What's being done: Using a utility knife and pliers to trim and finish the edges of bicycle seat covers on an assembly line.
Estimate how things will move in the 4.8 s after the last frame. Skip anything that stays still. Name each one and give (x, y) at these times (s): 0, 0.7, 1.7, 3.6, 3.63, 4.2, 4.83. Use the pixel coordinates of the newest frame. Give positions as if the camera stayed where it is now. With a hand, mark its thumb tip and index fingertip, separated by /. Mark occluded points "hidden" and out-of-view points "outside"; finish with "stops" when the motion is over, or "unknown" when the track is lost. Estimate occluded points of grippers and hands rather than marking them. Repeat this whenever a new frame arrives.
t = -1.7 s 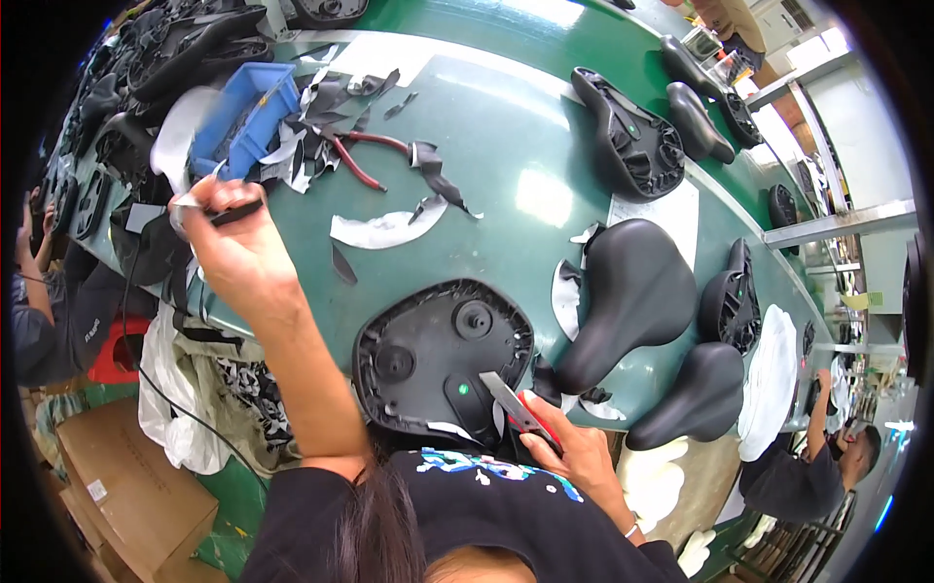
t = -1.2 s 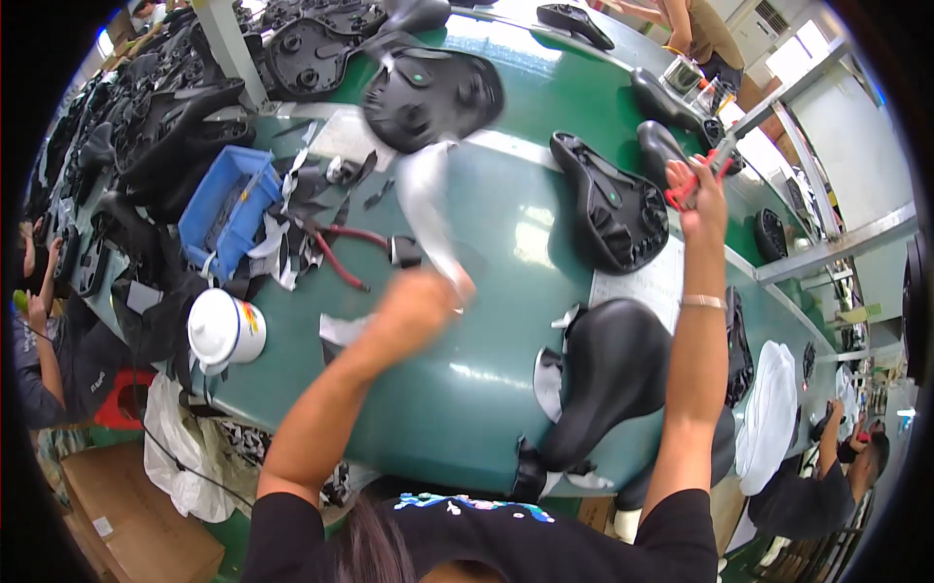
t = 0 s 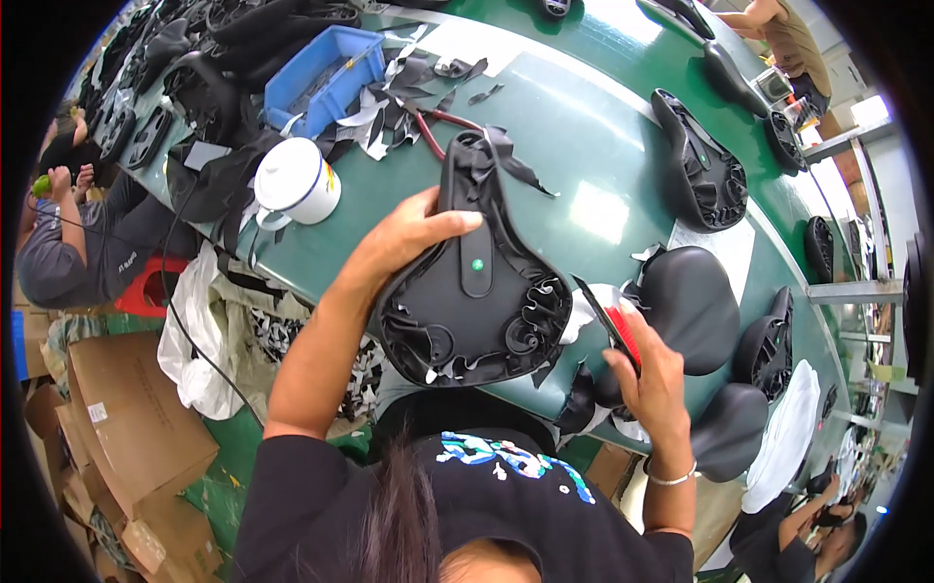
red utility knife: (616, 328) (589, 384) (587, 334) (576, 325) (576, 321) (587, 317) (571, 406)
black bicycle saddle with green sticker: (474, 284) (467, 306) (479, 298) (474, 339) (474, 339) (480, 356) (481, 346)
curved black and white cover strip: hidden hidden (502, 218) (507, 219) (510, 256) (447, 220) (447, 220)
black and white cover strip: hidden hidden hidden hidden hidden (507, 313) (287, 189)
left hand: (480, 219)/(482, 207) (449, 242)/(450, 244) (501, 209)/(517, 221) (436, 189)/(448, 189) (475, 253)/(470, 226) (505, 324)/(487, 313) (240, 184)/(266, 176)
right hand: (600, 353)/(618, 310) (570, 403)/(597, 357) (589, 363)/(592, 317) (591, 360)/(580, 315) (591, 353)/(578, 305) (596, 342)/(585, 296) (561, 434)/(588, 387)

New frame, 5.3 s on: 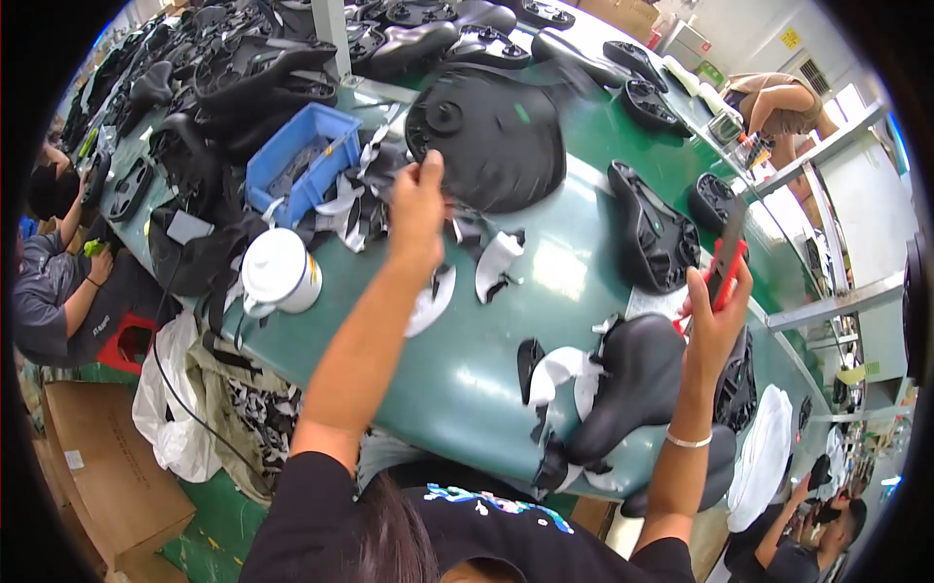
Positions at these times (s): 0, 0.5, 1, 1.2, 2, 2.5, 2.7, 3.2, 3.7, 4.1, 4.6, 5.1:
red utility knife: (722, 265) (568, 81) (606, 92) (565, 77) (643, 169) (610, 91) (604, 96) (731, 189) (694, 161) (717, 302) (572, 407) (540, 423)
black bicycle saddle with green sticker: (489, 138) (444, 75) (444, 75) (444, 75) (444, 75) (444, 75) (444, 75) (444, 75) (444, 75) (444, 75) (444, 75) hidden
wide black bicycle saddle: hidden (535, 25) (535, 25) (535, 25) (565, 145) (557, 198) stops
black bicycle saddle with green sticker: (652, 108) (652, 108) (652, 108) (652, 108) (652, 108) (652, 108) (652, 108) (648, 215) (628, 174) stops
black bicycle saddle with green sticker: (712, 204) (712, 204) (712, 204) (712, 204) (712, 204) (712, 204) (712, 204) (712, 204) (664, 135) (617, 266) (448, 388) (442, 377)
left hand: (455, 165)/(455, 176) (556, 267)/(552, 261) (554, 264)/(550, 261) (549, 268)/(546, 268) (538, 251)/(522, 234) (537, 267)/(526, 265) (534, 264)/(524, 264) (534, 253)/(524, 257) (544, 258)/(531, 261) (533, 204)/(554, 230) (450, 340)/(453, 324) (454, 327)/(449, 317)
right hand: (692, 271)/(715, 252) (555, 72)/(561, 68) (601, 78)/(602, 84) (555, 68)/(561, 67) (644, 158)/(623, 154) (594, 82)/(604, 84) (593, 85)/(601, 87) (710, 182)/(706, 180) (686, 155)/(688, 156) (686, 308)/(701, 290) (568, 424)/(577, 389) (546, 460)/(545, 424)

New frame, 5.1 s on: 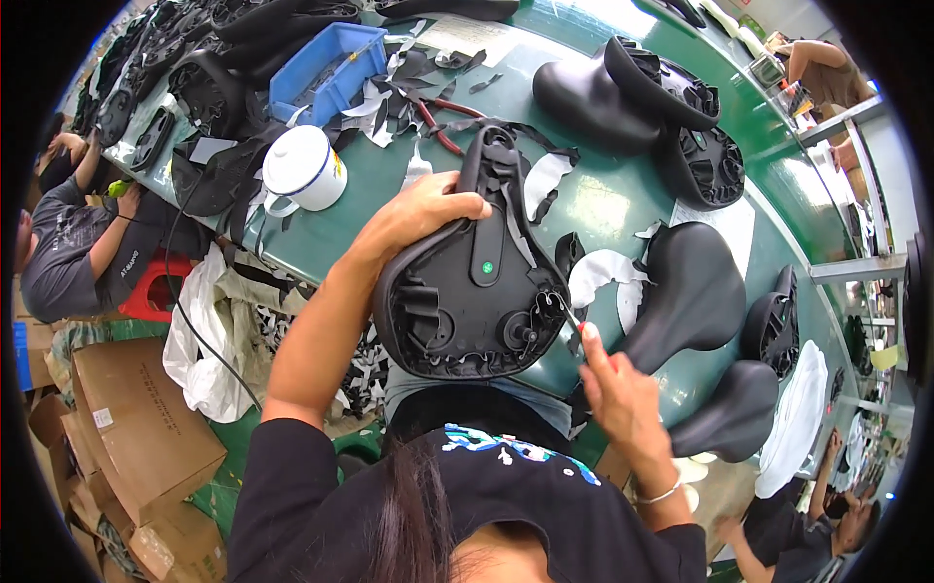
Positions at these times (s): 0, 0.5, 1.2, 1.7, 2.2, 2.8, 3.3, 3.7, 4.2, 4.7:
red utility knife: (578, 329) (564, 265) (575, 285) (575, 260) (567, 237) (615, 270) (601, 258) (612, 305) (608, 274) (577, 385)
black bicycle saddle with green sticker: (473, 277) (463, 305) (479, 300) (493, 270) (498, 285) (493, 279) (498, 274) (522, 318) (498, 263) (523, 293)
black and white cover strip: hidden (480, 248) (530, 233) hidden hidden hidden hidden hidden hidden hidden
thin black and white cover strip: hidden hidden hidden hidden hidden (553, 248) (489, 192) (337, 197) hidden hidden
left hand: (485, 209)/(481, 208) (423, 251)/(417, 237) (534, 232)/(530, 242) (502, 186)/(484, 175) (491, 209)/(470, 203) (556, 254)/(543, 248) (477, 174)/(479, 191) (309, 121)/(329, 137) (473, 260)/(446, 223) (533, 357)/(465, 275)
right hand: (583, 374)/(583, 328) (570, 298)/(599, 244) (587, 336)/(588, 289) (588, 314)/(591, 266) (561, 276)/(585, 222) (606, 286)/(622, 246) (622, 295)/(612, 249) (628, 346)/(621, 298) (610, 310)/(614, 267) (574, 403)/(594, 365)

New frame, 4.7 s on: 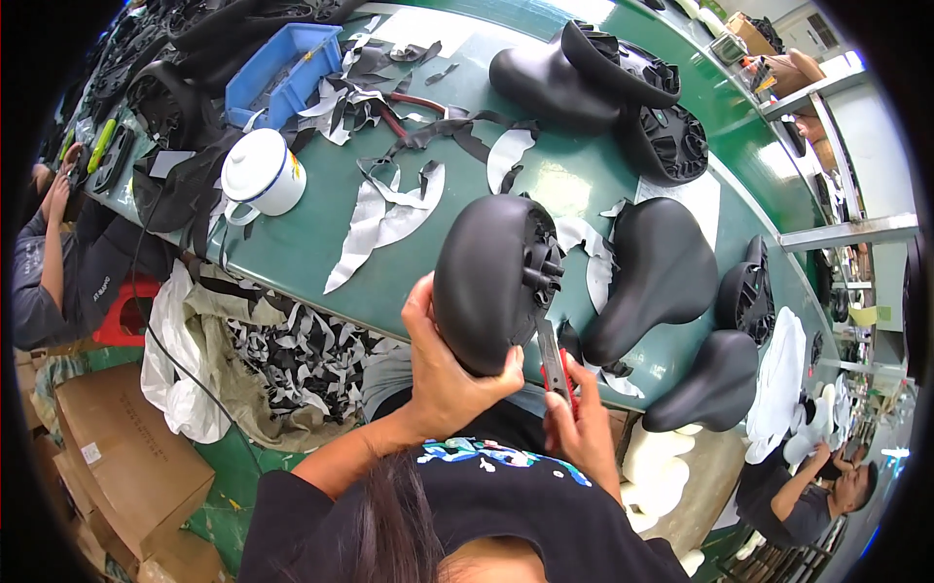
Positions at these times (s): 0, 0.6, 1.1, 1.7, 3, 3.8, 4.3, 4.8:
red utility knife: (556, 372) (684, 166) (633, 169) (565, 259) (574, 286) (544, 299) (577, 276) (575, 293)
black bicycle saddle with green sticker: (620, 63) (620, 63) (579, 91) (453, 252) (447, 302) (443, 248) (459, 288) (472, 316)
black bicycle saddle with green sticker: (493, 284) (459, 139) outside outside hidden hidden hidden hidden
long black cover strip: hidden hidden hidden hidden (498, 238) (464, 150) (297, 226) (497, 200)
left hand: (509, 349)/(432, 271) (382, 99)/(417, 95) (442, 136)/(480, 148) (471, 174)/(451, 169) (504, 245)/(480, 247) (446, 113)/(442, 129) (146, 185)/(192, 257) (493, 140)/(506, 157)
right hand: (554, 390)/(571, 351) (659, 181)/(674, 173) (609, 181)/(608, 166) (589, 291)/(560, 255) (571, 311)/(579, 261) (547, 324)/(558, 278) (603, 313)/(590, 274) (591, 330)/(587, 284)

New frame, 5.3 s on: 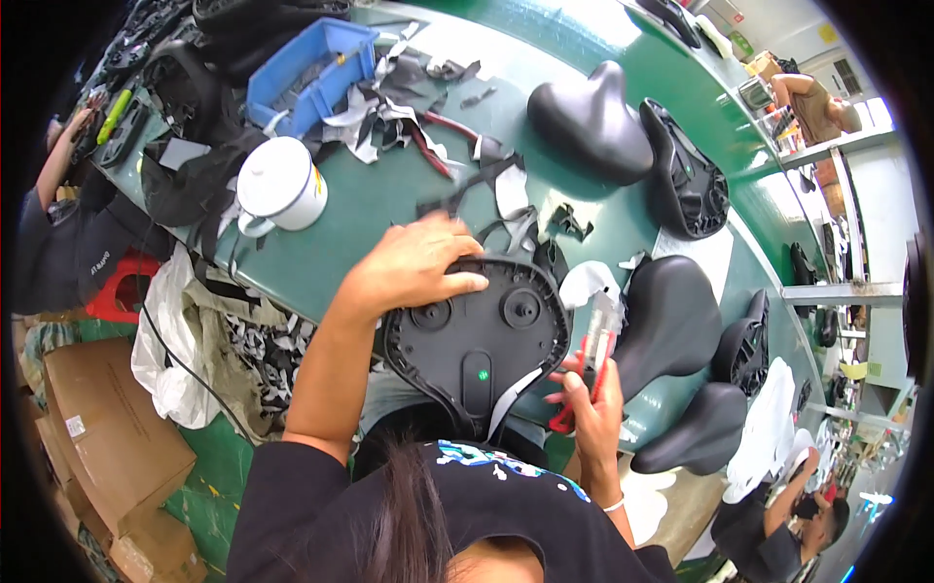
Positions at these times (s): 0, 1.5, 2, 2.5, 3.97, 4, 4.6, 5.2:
red utility knife: (590, 364) (573, 304) (567, 387) (625, 267) (593, 269) (585, 273) (621, 353) (582, 437)
wide black bicycle saddle: (591, 128) (480, 283) (456, 321) (500, 337) (547, 337) (541, 343) (525, 354) (543, 360)
black and white cover strip: hidden hidden hidden hidden (443, 298) (425, 320) (527, 253) (350, 78)
left hand: (484, 260)/(470, 236) (503, 210)/(490, 202) (418, 264)/(409, 253) (483, 305)/(474, 254) (443, 264)/(490, 280) (438, 285)/(480, 310) (527, 288)/(516, 263) (348, 1)/(384, 37)
right hand: (569, 378)/(580, 354) (594, 348)/(596, 303) (559, 399)/(591, 359) (589, 290)/(606, 251) (606, 297)/(583, 263) (605, 298)/(578, 265) (630, 381)/(630, 336) (576, 455)/(594, 421)

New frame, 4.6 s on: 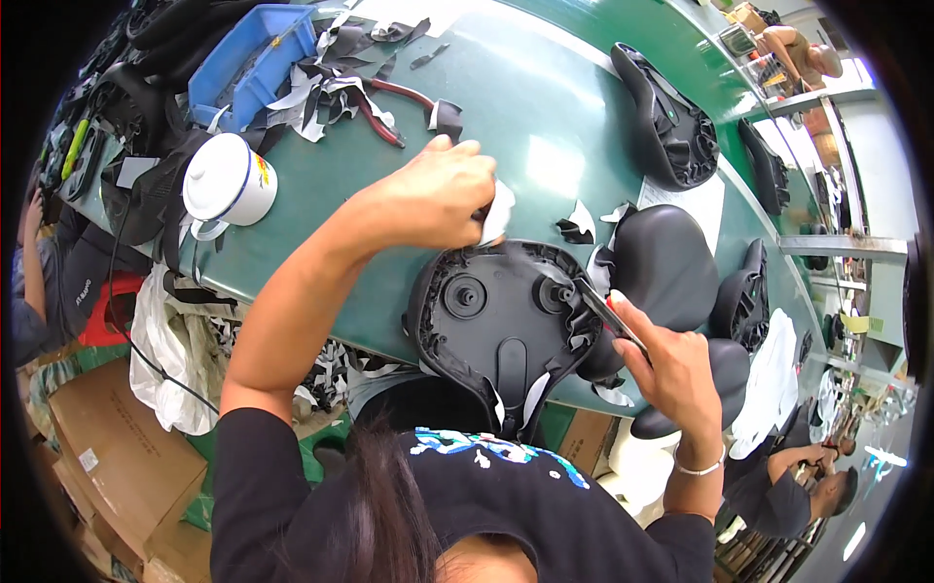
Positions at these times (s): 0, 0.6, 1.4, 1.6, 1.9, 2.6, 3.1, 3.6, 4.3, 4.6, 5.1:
red utility knife: (610, 316) (575, 407) (695, 165) (614, 239) (598, 311) (542, 369) (569, 220) (538, 294) (541, 265) (531, 270) (549, 253)
wide black bicycle saddle: (504, 324) (523, 330) outside outside outside hidden hidden hidden hidden hidden hidden
black bicycle saddle with green sticker: (668, 124) (668, 124) (670, 113) (568, 139) (441, 258) (413, 291) (426, 315) (422, 298) (418, 263) (412, 255) (441, 340)
black and white cover strip: (496, 213) (192, 66) hidden hidden hidden hidden hidden hidden hidden hidden hidden
long black and white cover strip: hidden hidden hidden hidden hidden hidden (516, 255) (452, 202) (472, 183) (436, 147) (336, 301)
right hand: (622, 346)/(619, 297) (569, 428)/(587, 389) (687, 156)/(679, 156) (604, 233)/(590, 223) (575, 338)/(585, 291) (534, 384)/(561, 333) (539, 259)/(570, 193) (541, 339)/(549, 287) (553, 291)/(556, 238) (540, 302)/(541, 247) (592, 277)/(553, 243)

